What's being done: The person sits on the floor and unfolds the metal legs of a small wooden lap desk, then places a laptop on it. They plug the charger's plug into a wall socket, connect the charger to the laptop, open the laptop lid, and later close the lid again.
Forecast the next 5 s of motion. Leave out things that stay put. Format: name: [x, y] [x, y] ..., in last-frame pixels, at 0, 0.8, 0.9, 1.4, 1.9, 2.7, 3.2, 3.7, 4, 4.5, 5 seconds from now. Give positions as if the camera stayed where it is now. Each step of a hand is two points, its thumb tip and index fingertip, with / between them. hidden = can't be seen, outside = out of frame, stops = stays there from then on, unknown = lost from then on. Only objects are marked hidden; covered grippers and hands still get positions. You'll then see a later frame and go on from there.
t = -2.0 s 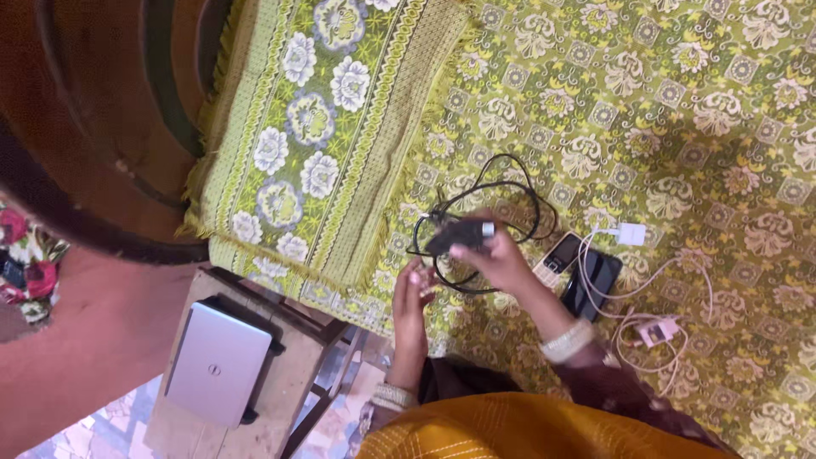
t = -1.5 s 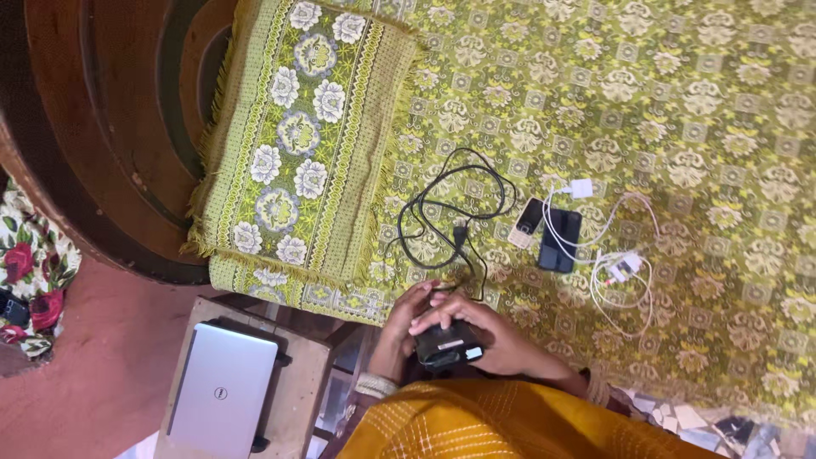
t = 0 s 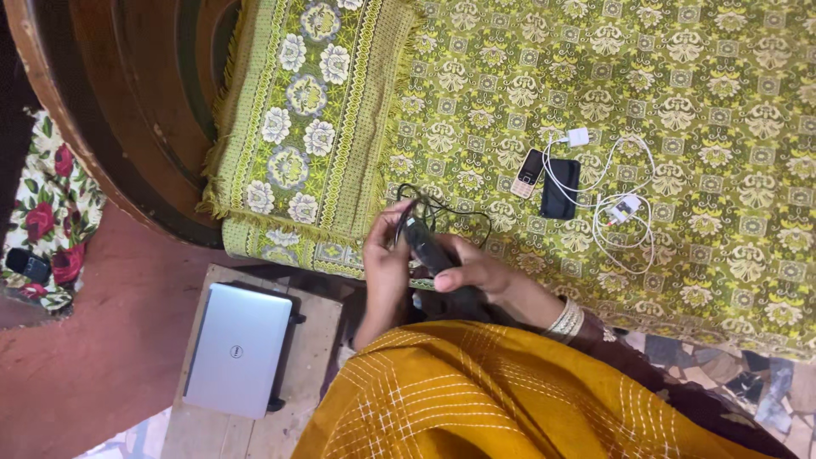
black laptop charger with cables: [430, 250] [660, 248] [703, 232] [674, 197] [515, 221] [523, 191] [650, 156] [603, 166] [463, 238] [449, 322] [374, 388]
left hand: [413, 226]/[415, 216] [319, 221]/[328, 220] [315, 237]/[327, 233] [377, 254]/[398, 270] [380, 260]/[396, 286] [324, 288]/[347, 272] [280, 315]/[290, 291] [351, 280]/[381, 261] [419, 288]/[452, 282] [344, 313]/[373, 301] [248, 384]/[265, 373]
right hand: [440, 281]/[413, 249] [704, 276]/[635, 259] [763, 262]/[692, 246] [715, 205]/[659, 209] [515, 225]/[479, 211] [539, 194]/[507, 188] [707, 140]/[672, 136] [644, 162]/[600, 147] [464, 227]/[435, 236] [480, 345]/[424, 305] [392, 409]/[350, 382]

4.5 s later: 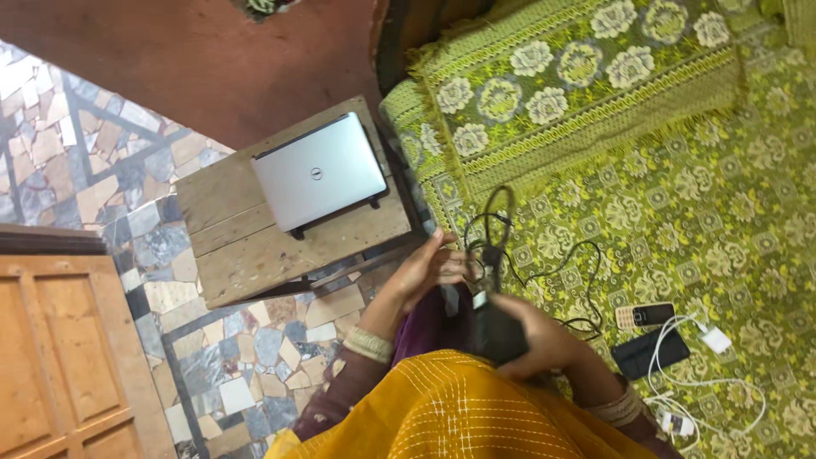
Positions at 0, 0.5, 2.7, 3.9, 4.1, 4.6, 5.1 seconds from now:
black laptop charger with cables: [497, 329] [397, 300] [391, 208] [243, 189] [235, 186] [224, 186] [205, 162]
left hand: [436, 228]/[459, 238] [314, 180]/[331, 186] [380, 198]/[391, 204] [273, 204]/[270, 209] [272, 204]/[273, 209] [275, 222]/[278, 228] [231, 199]/[237, 196]
right hand: [499, 369]/[496, 297] [400, 336]/[384, 273] [509, 158]/[507, 159] [306, 84]/[308, 74] [304, 44]/[306, 49] outside [251, 34]/[245, 27]

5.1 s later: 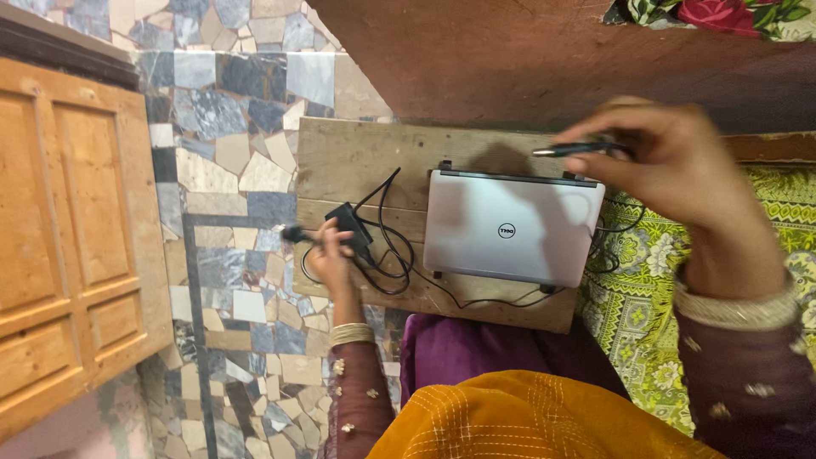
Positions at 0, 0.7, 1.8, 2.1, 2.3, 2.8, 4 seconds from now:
black laptop charger with cables: [349, 228] [331, 229] [337, 217] [338, 215] [337, 216] [332, 217] [340, 238]
left hand: [329, 228]/[335, 220] [413, 183]/[410, 183] [412, 175]/[418, 192] [413, 176]/[419, 196] [413, 175]/[418, 192] [411, 175]/[414, 192] [428, 185]/[430, 197]
right hand: [573, 171]/[566, 147] [473, 162]/[470, 158] [466, 165]/[466, 166] [464, 168]/[463, 170] [464, 171]/[460, 170] [459, 172]/[455, 168] [477, 175]/[477, 177]

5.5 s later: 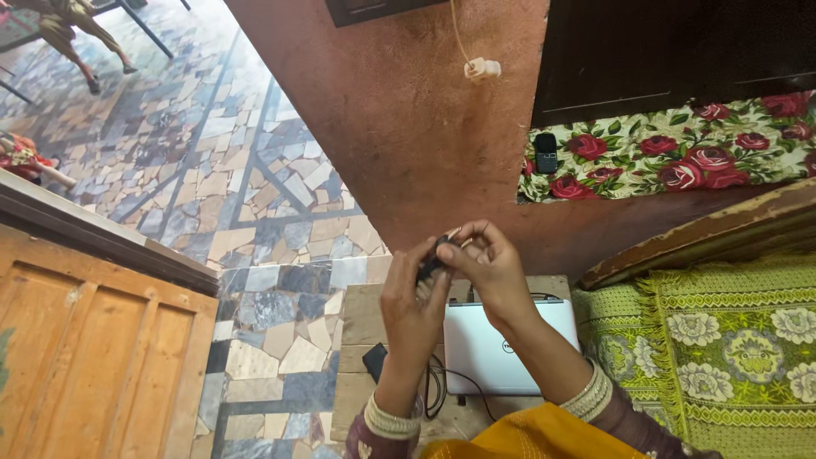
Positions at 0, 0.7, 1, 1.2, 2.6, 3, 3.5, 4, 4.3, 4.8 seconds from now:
black laptop charger with cables: [377, 363] [342, 306] [359, 297] [352, 297] [335, 294] [328, 295] [320, 300] [321, 275] [330, 291] [357, 334]
left hand: [446, 272]/[433, 241] [300, 255]/[270, 240] [87, 346]/[103, 332] [6, 421]/[41, 413] [236, 317]/[207, 315] [320, 311]/[300, 301] [294, 319]/[275, 312] [274, 292]/[281, 284] [335, 247]/[330, 237] [337, 41]/[317, 46]
right hand: [446, 247]/[454, 233] [366, 364]/[361, 318] [417, 393]/[410, 372] [450, 348]/[443, 327] [503, 328]/[514, 310] [425, 223]/[441, 208] [288, 236]/[292, 209] [343, 291]/[342, 279] [369, 285]/[361, 260] [476, 260]/[466, 239]

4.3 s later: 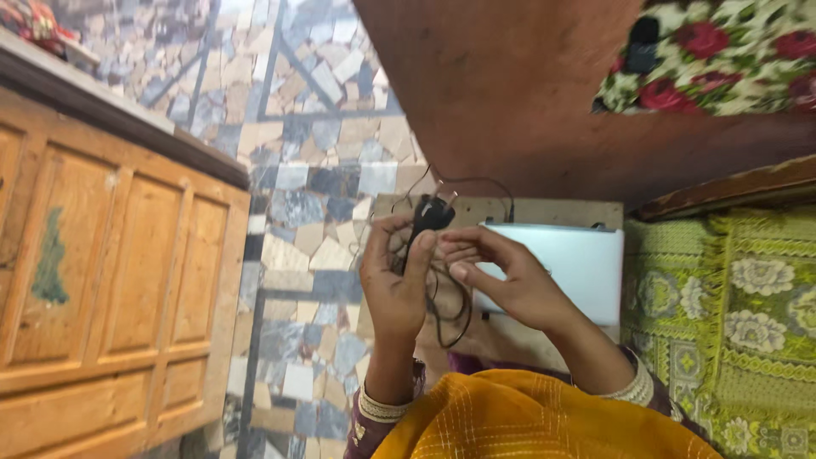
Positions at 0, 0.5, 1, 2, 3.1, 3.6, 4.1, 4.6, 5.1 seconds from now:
black laptop charger with cables: [413, 282] [439, 327] [439, 309] [442, 312] hidden [392, 295] stops
left hand: [425, 235]/[417, 222] outside outside outside unknown
right hand: [455, 271]/[443, 242] [580, 249]/[566, 223] [596, 238]/[579, 222] outside [538, 219]/[535, 193] [569, 224]/[570, 202] [575, 234]/[587, 204] [518, 329]/[541, 275] [531, 328]/[556, 295]

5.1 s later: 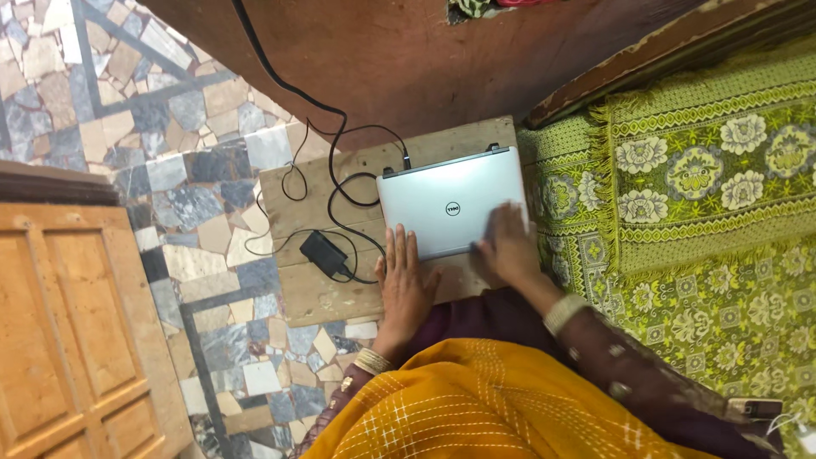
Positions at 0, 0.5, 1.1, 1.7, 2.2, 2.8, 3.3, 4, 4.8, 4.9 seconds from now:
silver Dell laptop: [453, 208] [453, 208] [453, 208] [451, 193] [455, 191] [460, 174] [473, 151] [504, 123] [518, 123] [522, 116]
left hand: [439, 269]/[409, 232] [399, 261]/[384, 246] [396, 260]/[380, 246] [385, 249]/[376, 257] [374, 245]/[367, 256] [353, 228]/[346, 232] [348, 189]/[353, 185] [415, 198]/[389, 181] [425, 146]/[432, 136] [425, 125]/[428, 119]
right hand: [478, 240]/[502, 201] [482, 250]/[508, 217] [516, 222]/[524, 215] [522, 221]/[524, 223] [524, 220]/[521, 223] [517, 186]/[520, 177] [524, 142]/[523, 133] [522, 139]/[522, 131] [466, 254]/[468, 214] [466, 255]/[466, 215]

